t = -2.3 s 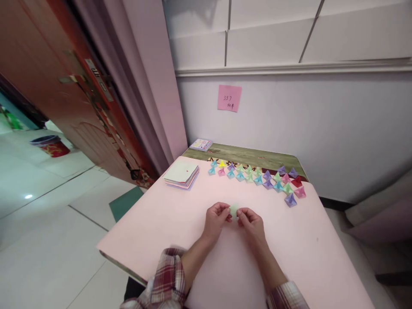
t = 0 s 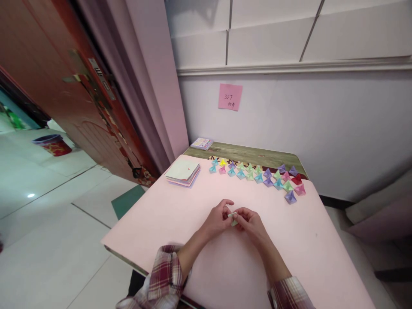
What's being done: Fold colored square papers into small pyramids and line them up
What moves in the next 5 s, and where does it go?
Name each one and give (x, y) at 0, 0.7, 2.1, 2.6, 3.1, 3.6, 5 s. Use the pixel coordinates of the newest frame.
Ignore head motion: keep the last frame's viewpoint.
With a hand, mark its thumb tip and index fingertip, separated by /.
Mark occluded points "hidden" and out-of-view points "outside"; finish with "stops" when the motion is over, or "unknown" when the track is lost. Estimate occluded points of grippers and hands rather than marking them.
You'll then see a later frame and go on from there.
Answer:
left hand: (237, 217)/(235, 206) (231, 206)/(228, 208) (233, 217)/(232, 210) (233, 217)/(232, 211) (231, 210)/(231, 214) (231, 211)/(228, 202) (233, 214)/(228, 214)

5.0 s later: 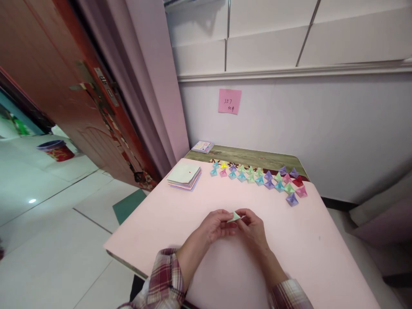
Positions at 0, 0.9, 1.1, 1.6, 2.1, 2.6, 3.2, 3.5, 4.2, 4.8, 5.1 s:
left hand: (235, 216)/(230, 216) (236, 218)/(232, 213) (235, 216)/(231, 210) (235, 214)/(234, 214) (235, 213)/(233, 214) (235, 213)/(230, 207) (234, 214)/(231, 214) (224, 209)/(224, 206) (222, 214)/(226, 217) (221, 219)/(229, 219) (223, 222)/(227, 222)
right hand: (238, 219)/(236, 216) (238, 217)/(237, 212) (237, 218)/(235, 212) (239, 214)/(237, 214) (239, 214)/(236, 212) (236, 214)/(240, 210) (237, 216)/(238, 210) (240, 214)/(242, 209) (239, 214)/(236, 215) (240, 221)/(235, 216) (240, 221)/(233, 218)

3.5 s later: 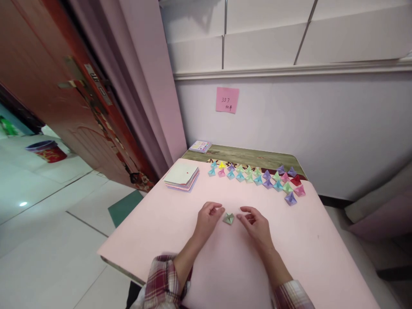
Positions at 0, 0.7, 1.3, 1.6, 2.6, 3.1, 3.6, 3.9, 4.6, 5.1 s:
small light green paper pyramid: (229, 219) (229, 216) (229, 219) (229, 221) (229, 220) (229, 216) (239, 204) (246, 196) (266, 164) (268, 165)
left hand: (223, 210)/(223, 207) (221, 216)/(225, 218) (220, 220)/(228, 220) (222, 224)/(226, 224) (224, 220)/(226, 220) (224, 217)/(227, 220) (223, 215)/(227, 220) (214, 208)/(218, 201) (208, 206)/(211, 207) (209, 205)/(212, 207)
right hand: (240, 215)/(242, 210) (238, 215)/(236, 216) (239, 222)/(234, 217) (240, 222)/(233, 219) (235, 221)/(233, 225) (235, 219)/(232, 220) (233, 218)/(228, 220) (252, 199)/(249, 203) (271, 166)/(272, 166) (277, 151)/(280, 157)

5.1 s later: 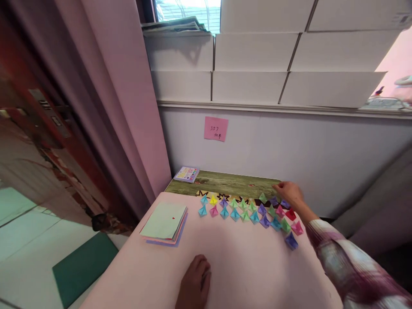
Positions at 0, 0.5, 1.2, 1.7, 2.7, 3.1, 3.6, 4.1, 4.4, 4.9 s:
light green square paper sheet: (164, 221) (164, 221) (167, 222) (165, 219) (233, 263) (233, 257) (229, 258) (231, 260) (232, 259) (239, 245)
left hand: (208, 273)/(212, 274) (208, 276)/(211, 272) (174, 243)/(172, 236) (165, 234)/(167, 234) (217, 275)/(219, 275) (217, 268)/(222, 256) (221, 278)/(228, 277) (222, 277)/(228, 278) (222, 276)/(228, 277) (235, 272)/(237, 271)
right hand: (274, 187)/(277, 192) (253, 288)/(254, 296) (254, 292)/(254, 294) (254, 292)/(254, 294) (252, 277)/(248, 268) (249, 264)/(252, 251) (240, 263)/(245, 254) (239, 258)/(243, 259) (236, 254)/(240, 252) (247, 257)/(247, 251)

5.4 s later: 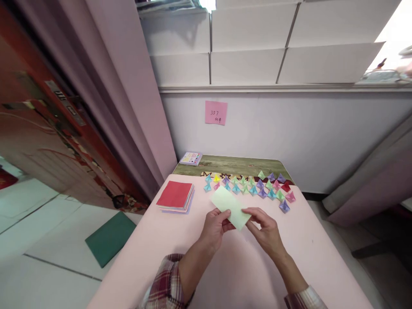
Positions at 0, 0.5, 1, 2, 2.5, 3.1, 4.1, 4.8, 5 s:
light green square paper sheet: (230, 208) (236, 207) (240, 215) (243, 220) (243, 231) (238, 214) (238, 223) (241, 234) (240, 242)
left hand: (233, 210)/(233, 209) (240, 214)/(242, 214) (242, 220)/(240, 218) (242, 221)/(242, 224) (240, 223)/(238, 227) (233, 218)/(230, 215) (234, 216)/(235, 221) (240, 227)/(236, 234) (239, 233)/(233, 240)
right hand: (248, 221)/(244, 212) (248, 216)/(252, 218) (242, 222)/(242, 224) (245, 222)/(246, 209) (248, 219)/(248, 221) (239, 218)/(244, 230) (240, 221)/(236, 224) (245, 232)/(238, 233) (242, 239)/(235, 241)

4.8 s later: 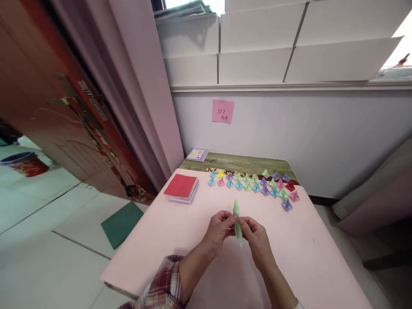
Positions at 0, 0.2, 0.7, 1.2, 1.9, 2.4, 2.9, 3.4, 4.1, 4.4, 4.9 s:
light green square paper sheet: (237, 222) (236, 230) (236, 240) (245, 226) (248, 225) (246, 226) (247, 232) (243, 234) (235, 233) (235, 232) (239, 228)
left hand: (237, 215)/(233, 222) (236, 222)/(231, 229) (235, 236)/(232, 237) (241, 231)/(242, 234) (245, 235)/(248, 232) (244, 230)/(249, 226) (244, 234)/(249, 231) (244, 229)/(243, 225) (235, 226)/(232, 223) (235, 224)/(232, 222) (233, 223)/(237, 221)
right hand: (240, 220)/(235, 222) (238, 227)/(232, 229) (240, 236)/(234, 237) (247, 232)/(243, 227) (250, 229)/(246, 228) (253, 232)/(248, 227) (255, 235)/(250, 221) (257, 238)/(246, 224) (247, 236)/(241, 219) (245, 227)/(242, 225) (249, 228)/(244, 224)

